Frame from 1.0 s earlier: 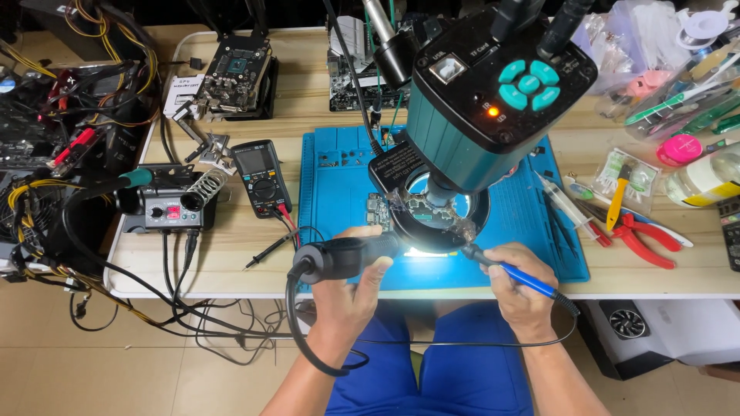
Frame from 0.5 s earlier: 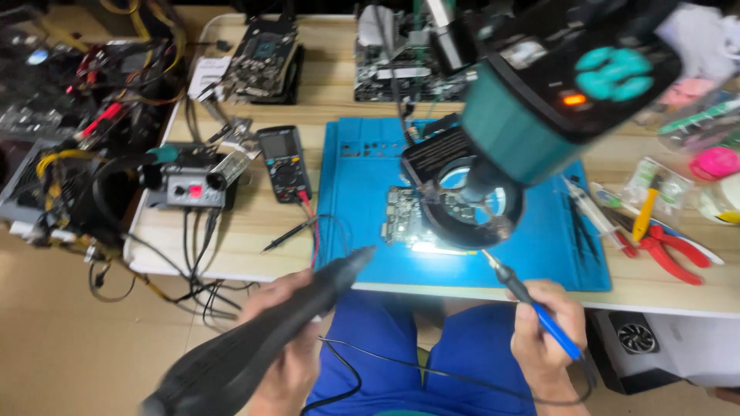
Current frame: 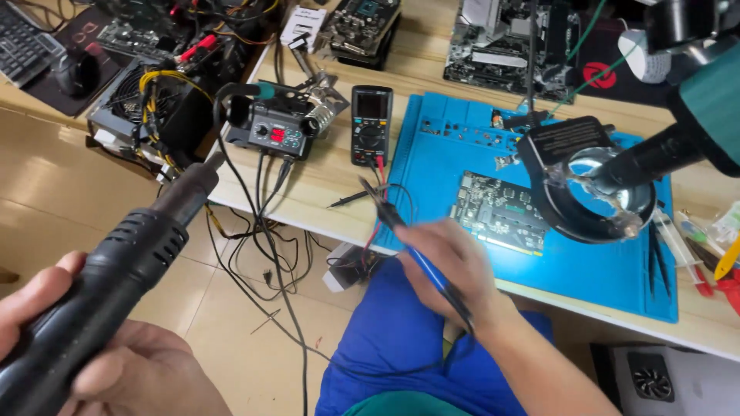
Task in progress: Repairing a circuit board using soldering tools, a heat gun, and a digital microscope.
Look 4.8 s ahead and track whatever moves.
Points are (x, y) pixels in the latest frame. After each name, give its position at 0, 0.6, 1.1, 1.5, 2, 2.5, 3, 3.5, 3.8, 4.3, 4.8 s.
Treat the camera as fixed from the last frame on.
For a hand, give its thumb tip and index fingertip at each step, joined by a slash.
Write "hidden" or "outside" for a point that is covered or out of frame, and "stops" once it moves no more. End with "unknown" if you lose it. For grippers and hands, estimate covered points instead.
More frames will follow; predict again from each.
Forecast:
black heat gun: (98, 289) outside (152, 136) (206, 113) (230, 117) (241, 133) stops
blue-handled soldering iron: (419, 257) (313, 168) (309, 162) (302, 158) stops
left hand: (83, 371)/(31, 315) (69, 213)/(15, 191) (182, 148)/(136, 120) (227, 131)/(193, 109) (249, 144)/(221, 114) (204, 166)/(234, 133) (222, 169)/(224, 144) (247, 286)/(266, 272) (469, 262)/(477, 256) (465, 217)/(467, 200) (464, 222)/(468, 199)
right hand: (402, 254)/(401, 233) (307, 160)/(301, 153) (314, 159)/(302, 145) (308, 170)/(297, 143) (444, 335)/(440, 320) (523, 347)/(531, 334) (524, 353)/(532, 339) (560, 311)/(554, 312) (572, 219)/(574, 213) (558, 228)/(556, 216) (557, 232)/(556, 214)

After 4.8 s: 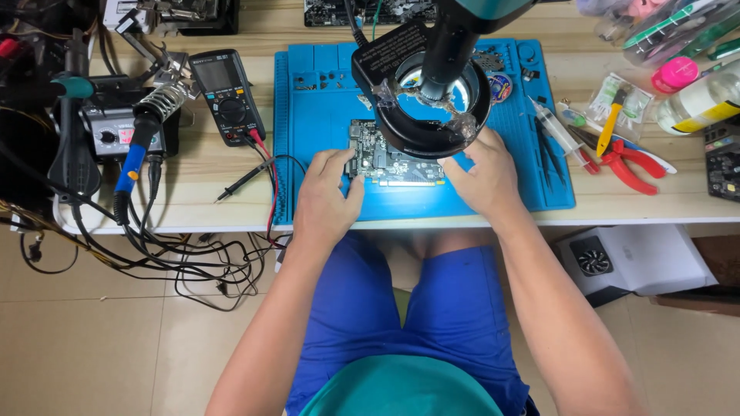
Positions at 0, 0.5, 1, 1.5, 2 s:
left hand: (357, 177)/(354, 152) (359, 179)/(355, 153) (361, 179)/(355, 151) (381, 177)/(371, 158) (380, 173)/(369, 161)
right hand: (450, 160)/(446, 142) (453, 151)/(455, 150) (450, 148)/(453, 140) (465, 143)/(459, 149) (465, 149)/(461, 149)

